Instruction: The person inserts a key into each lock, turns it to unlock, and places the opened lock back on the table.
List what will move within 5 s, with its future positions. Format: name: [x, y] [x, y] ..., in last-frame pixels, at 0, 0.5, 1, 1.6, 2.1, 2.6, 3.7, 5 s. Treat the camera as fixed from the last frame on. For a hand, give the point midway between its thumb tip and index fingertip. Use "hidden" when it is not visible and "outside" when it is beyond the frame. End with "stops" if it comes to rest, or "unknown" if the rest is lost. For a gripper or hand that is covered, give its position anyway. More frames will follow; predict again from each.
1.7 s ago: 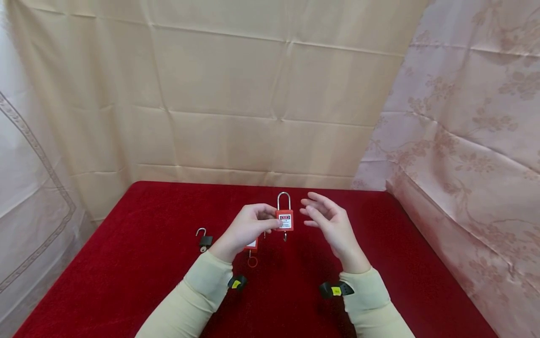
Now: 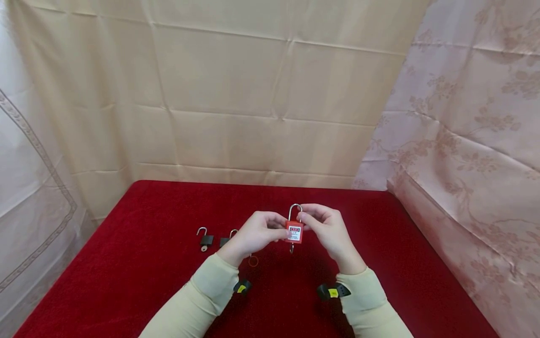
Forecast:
red padlock with key: [294, 230] [295, 230] [296, 230] [298, 232] [299, 234] stops
left hand: [292, 229] [292, 230] [292, 231] [294, 234] stops

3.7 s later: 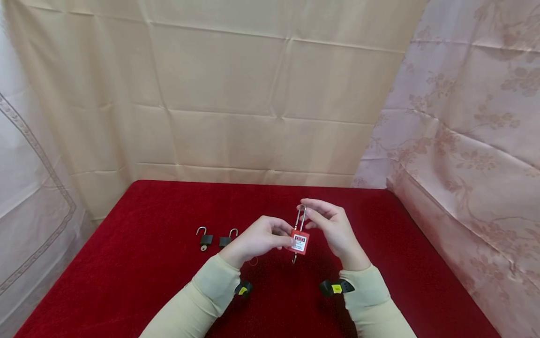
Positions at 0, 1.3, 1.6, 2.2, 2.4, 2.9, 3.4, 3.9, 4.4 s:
red padlock with key: [300, 238] [297, 236] [291, 230] [285, 222] [284, 221] [287, 223] [292, 232] [294, 237] [291, 242]
left hand: [296, 239] [293, 236] [288, 230] [282, 222] [282, 220] [285, 223] [290, 234] [292, 238] [289, 241]
right hand: [305, 206] [304, 206] [307, 203] [307, 202] [308, 203] [308, 206] [310, 213] [307, 222] [307, 222]

